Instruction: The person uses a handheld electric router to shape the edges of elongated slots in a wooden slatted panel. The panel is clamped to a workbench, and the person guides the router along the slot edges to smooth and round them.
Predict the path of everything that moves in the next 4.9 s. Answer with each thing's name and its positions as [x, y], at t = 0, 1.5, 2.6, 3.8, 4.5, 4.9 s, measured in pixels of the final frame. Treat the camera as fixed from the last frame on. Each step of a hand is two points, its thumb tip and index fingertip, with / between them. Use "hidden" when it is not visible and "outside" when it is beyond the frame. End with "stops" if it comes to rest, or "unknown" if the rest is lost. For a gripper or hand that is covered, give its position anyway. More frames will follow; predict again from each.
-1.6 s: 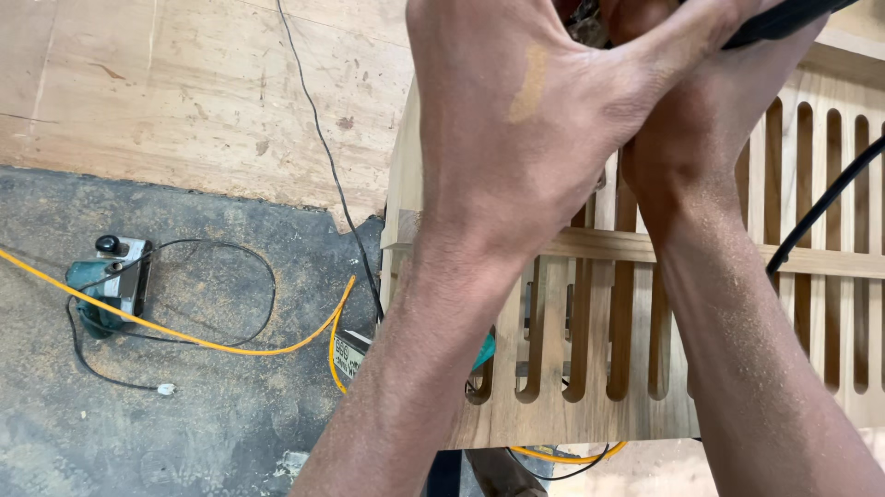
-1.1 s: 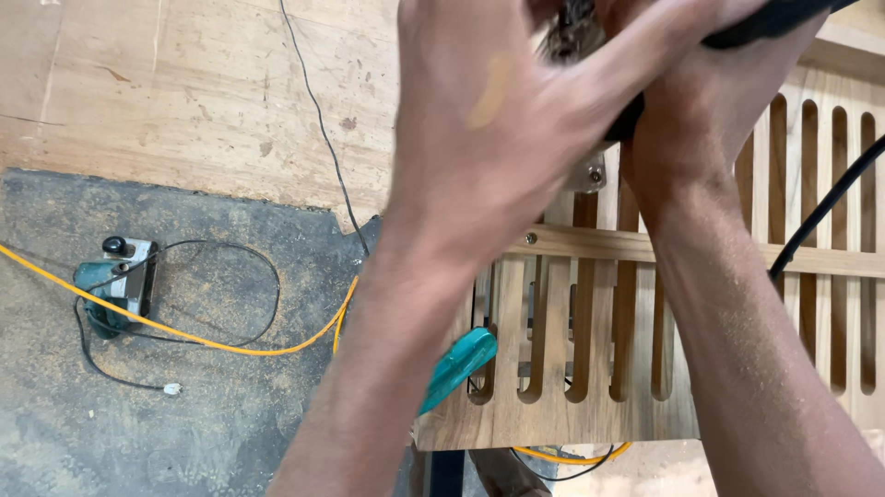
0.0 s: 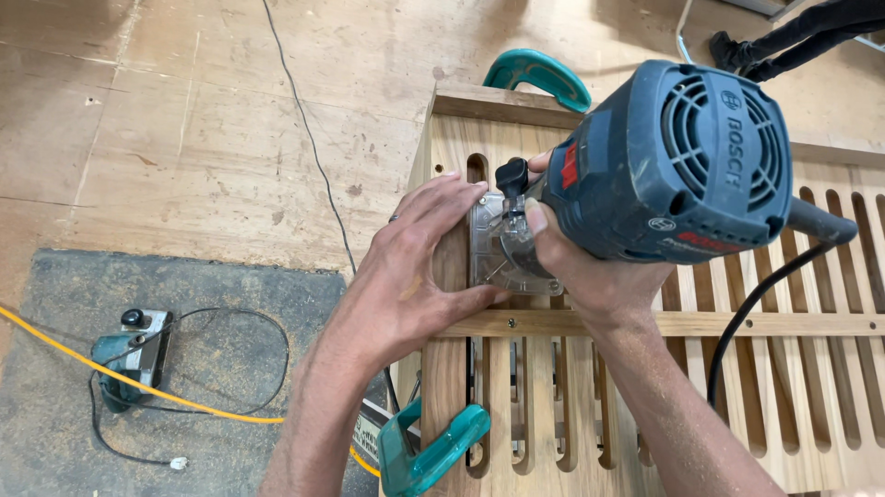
blue Bosch trim router: [643, 177] [610, 206] [615, 165] [611, 108] [603, 86] [619, 79]
left hand: [507, 297]/[485, 186] [507, 291]/[493, 189] [497, 268]/[484, 170] [496, 225]/[481, 150] [500, 206]/[484, 139] [498, 207]/[476, 142]
right hand: [531, 202]/[544, 172] [518, 223]/[561, 190] [519, 192]/[574, 152] [514, 142]/[571, 103] [511, 118]/[572, 77] [516, 113]/[570, 71]

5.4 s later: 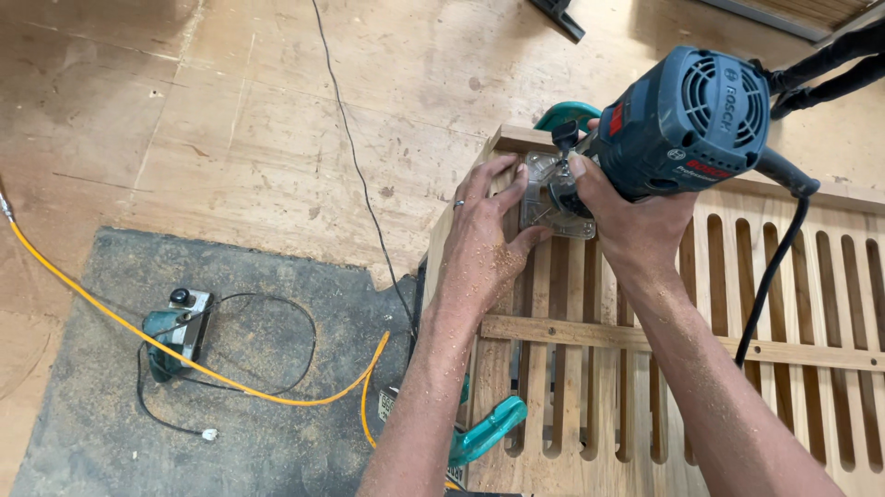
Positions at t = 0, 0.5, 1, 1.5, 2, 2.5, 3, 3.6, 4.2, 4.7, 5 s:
blue Bosch trim router: [661, 135] [664, 138] [664, 147] [654, 178] [649, 209] [646, 236] [647, 240] [626, 220] [622, 234] [628, 254] [633, 258]
left hand: [550, 226]/[536, 174] [556, 230]/[538, 175] [566, 234]/[544, 187] [550, 244]/[535, 211] [550, 266]/[538, 227] [547, 282]/[537, 241] [538, 283]/[540, 239] [566, 344]/[564, 325] [543, 323]/[525, 316] [538, 283]/[534, 248] [527, 279]/[529, 231]
right hand: [578, 156]/[620, 123] [582, 156]/[616, 125] [578, 178]/[634, 144] [572, 203]/[625, 168] [574, 231]/[623, 193] [578, 247]/[622, 207] [576, 251]/[624, 216] [565, 233]/[604, 206] [561, 249]/[593, 223] [564, 265]/[593, 242] [566, 270]/[598, 240]

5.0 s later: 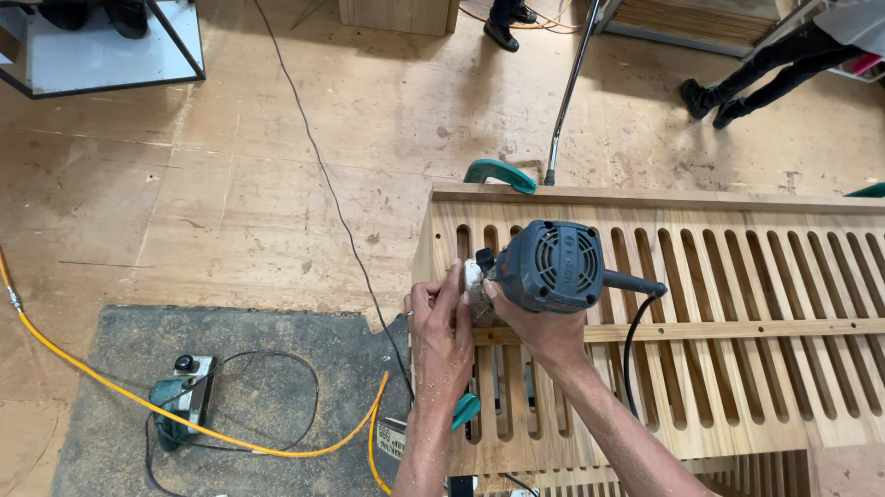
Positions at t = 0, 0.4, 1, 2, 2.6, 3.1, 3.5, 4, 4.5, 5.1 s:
blue Bosch trim router: [541, 271] [544, 270] [539, 278] [524, 200] [515, 185] [530, 183] [530, 212] [535, 251] [557, 273] [568, 275]
left hand: [460, 299]/[458, 261] [451, 298]/[454, 264] [443, 301]/[439, 269] [442, 305]/[440, 269] [447, 300]/[443, 270] [454, 298]/[454, 265] [453, 305]/[474, 264] [504, 333]/[474, 286] [498, 344]/[478, 313] [503, 334]/[454, 304]
right hand: [493, 287]/[516, 260] [493, 288]/[515, 258] [487, 294]/[527, 259] [474, 226]/[525, 188] [471, 220]/[490, 196] [483, 217]/[500, 198] [484, 240]/[500, 229] [478, 274]/[501, 271] [509, 287]/[500, 257] [501, 294]/[513, 257]

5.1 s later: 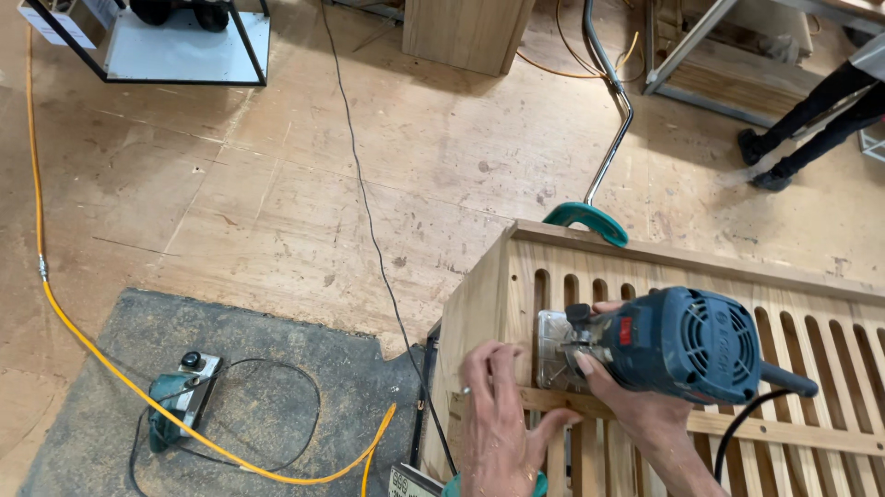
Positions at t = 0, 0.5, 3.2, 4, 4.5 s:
blue Bosch trim router: [666, 345] [662, 356] [633, 291] [625, 277] [624, 255]
left hand: [579, 401]/[520, 354] [586, 405]/[499, 327] [549, 369]/[553, 320] [572, 356]/[546, 300] [579, 342]/[553, 292]
right hand: [579, 352]/[598, 313] [573, 350]/[597, 315] [571, 321]/[572, 300] [584, 271]/[614, 273] [591, 248]/[611, 238]

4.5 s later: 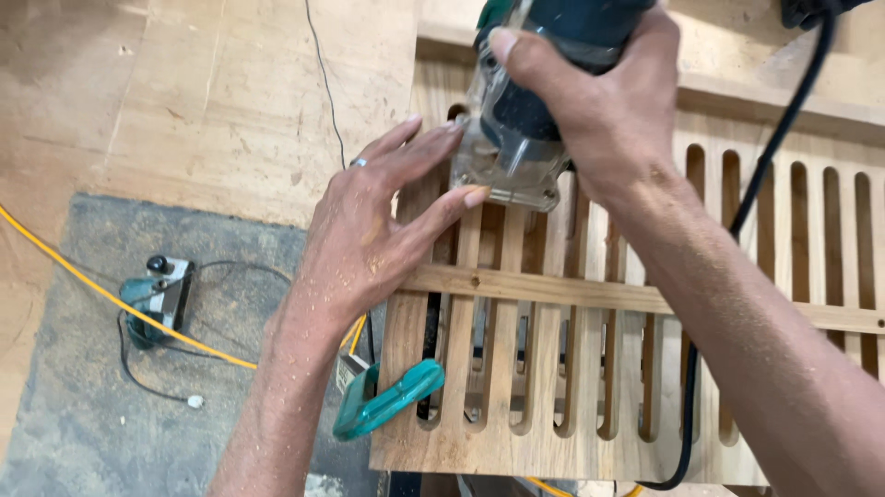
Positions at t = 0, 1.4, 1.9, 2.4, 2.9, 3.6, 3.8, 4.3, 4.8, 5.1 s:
blue Bosch trim router: [560, 48] outside [647, 31] [659, 62] [652, 141] [632, 160] [627, 171] [604, 165] [615, 155] [620, 143]
left hand: [484, 194]/[461, 131] [530, 216]/[501, 161] [522, 227]/[496, 166] [509, 244]/[493, 178] [506, 248]/[496, 187] [510, 245]/[493, 190] [535, 289]/[492, 199] [550, 303]/[493, 187] [553, 306]/[493, 183] [559, 308]/[495, 171]
right hand: [504, 37]/[545, 26] [548, 54]/[562, 26] [542, 88]/[570, 59] [540, 126]/[606, 63] [527, 184]/[547, 127] [524, 192]/[564, 141] [528, 198]/[570, 156] [528, 194]/[576, 148] [534, 186]/[602, 130] [541, 173]/[598, 125]

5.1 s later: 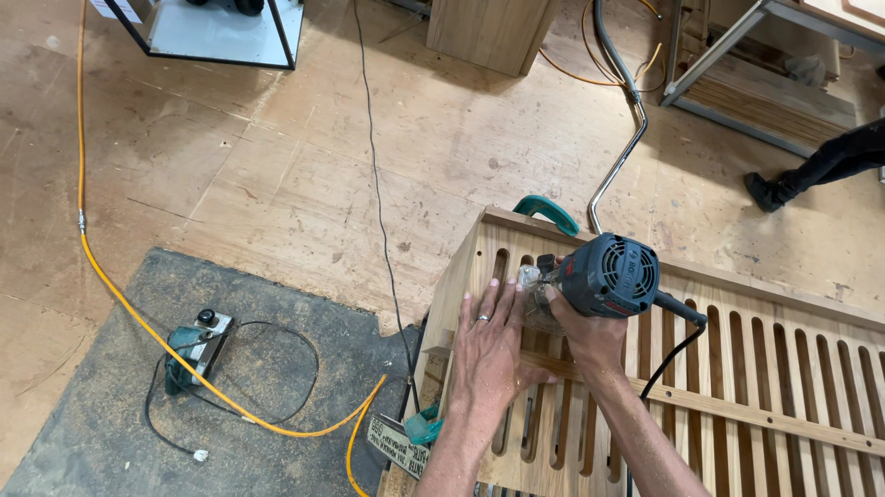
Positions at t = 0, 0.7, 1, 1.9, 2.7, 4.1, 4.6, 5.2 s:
blue Bosch trim router: [597, 279] [603, 262] [604, 259] [609, 241] [611, 237] [579, 243] [580, 256] [580, 266]
left hand: [557, 379]/[522, 286] [534, 322]/[524, 274] [525, 317]/[523, 271] [523, 291]/[527, 257] [523, 286]/[529, 254] [539, 293]/[536, 263] [506, 319]/[530, 274] [499, 337]/[529, 283]
right hand: [550, 290]/[586, 266] [551, 270]/[576, 247] [549, 268]/[579, 246] [548, 252]/[581, 232] [551, 250]/[579, 230] [544, 267]/[565, 246] [540, 279]/[562, 262] [537, 289]/[560, 271]

